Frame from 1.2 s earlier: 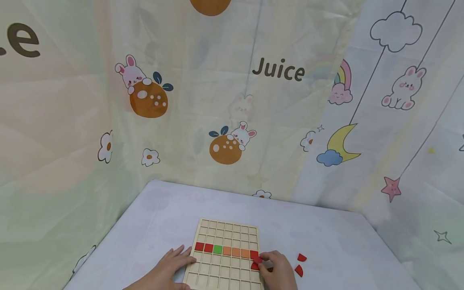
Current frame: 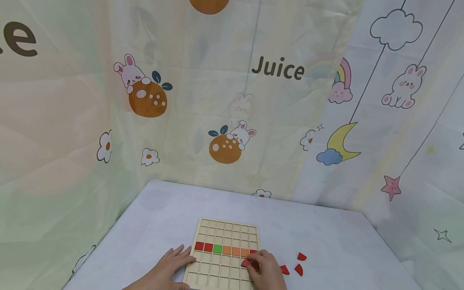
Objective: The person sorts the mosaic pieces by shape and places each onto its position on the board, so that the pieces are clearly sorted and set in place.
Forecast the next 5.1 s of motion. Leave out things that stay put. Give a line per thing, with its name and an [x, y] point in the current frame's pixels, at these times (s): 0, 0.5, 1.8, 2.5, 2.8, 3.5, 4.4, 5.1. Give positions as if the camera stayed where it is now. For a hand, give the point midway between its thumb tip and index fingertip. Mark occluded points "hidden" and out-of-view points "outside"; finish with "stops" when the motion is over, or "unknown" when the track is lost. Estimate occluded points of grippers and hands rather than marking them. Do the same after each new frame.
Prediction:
red quarter-circle tile: [271, 271] [271, 271] [271, 271] [271, 271] [269, 270] [267, 269] [266, 260] [256, 257]
right hand: [248, 266] [247, 265] [272, 258] [275, 270] [271, 272] [268, 271] [267, 263] [256, 260]

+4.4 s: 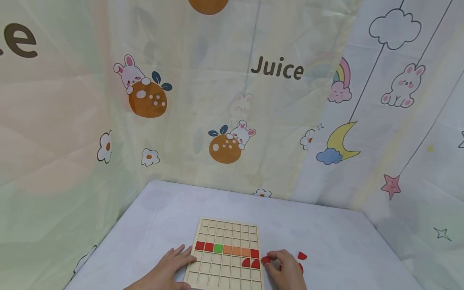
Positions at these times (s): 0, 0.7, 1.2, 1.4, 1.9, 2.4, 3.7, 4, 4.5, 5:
red quarter-circle tile: [266, 259] [257, 257] [248, 258] [244, 259] [239, 259] stops
right hand: [268, 262] [257, 260] [248, 262] [244, 262] [240, 262] [238, 263] [246, 257] [256, 255] [277, 252] [301, 254]

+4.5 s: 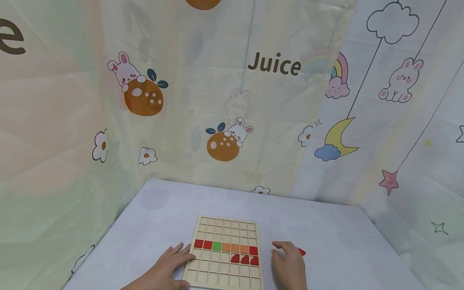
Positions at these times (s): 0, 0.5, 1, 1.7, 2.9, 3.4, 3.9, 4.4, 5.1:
red quarter-circle tile: [302, 252] [302, 252] [301, 252] [298, 251] [293, 254] [282, 250] [263, 248] [251, 251] [233, 256]
right hand: [276, 249] [299, 250] [304, 255] [301, 254] [296, 259] [284, 254] [265, 250] [251, 254] [233, 257]

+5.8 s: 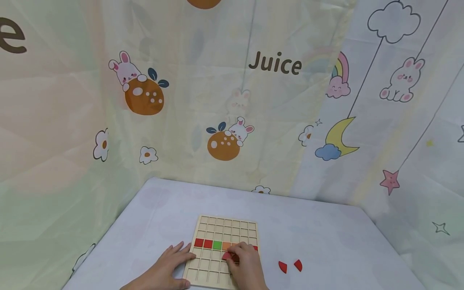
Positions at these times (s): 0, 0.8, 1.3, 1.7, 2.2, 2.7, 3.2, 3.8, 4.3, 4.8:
right hand: [227, 257] [231, 255] [248, 253] [263, 250] [282, 249] [302, 252] [306, 259] [301, 269] stops

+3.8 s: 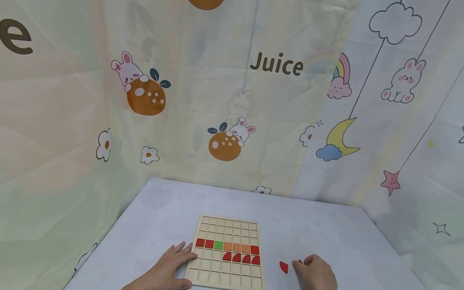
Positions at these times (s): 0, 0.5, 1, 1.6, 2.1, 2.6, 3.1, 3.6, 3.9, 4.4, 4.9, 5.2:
red quarter-circle tile: [299, 262] [299, 260] [299, 259] [288, 253] [267, 251] [257, 251] [248, 252] [235, 254] [228, 254] [220, 254] stops
right hand: [302, 269] [301, 267] [303, 268] [291, 257] [270, 253] [257, 256] [247, 254] [235, 256] [228, 256] [221, 256] stops

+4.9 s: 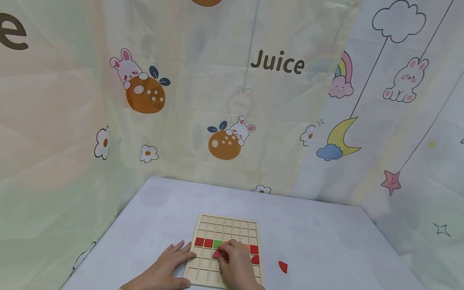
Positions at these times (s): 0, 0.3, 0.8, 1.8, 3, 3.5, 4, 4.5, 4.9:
red quarter-circle tile: [283, 267] [283, 267] [283, 267] [283, 267] [283, 267] [283, 267] [280, 266] [273, 262] [272, 259]
right hand: [217, 255] [217, 255] [219, 255] [244, 252] [295, 254] [295, 264] [288, 266] [276, 264] [273, 264]

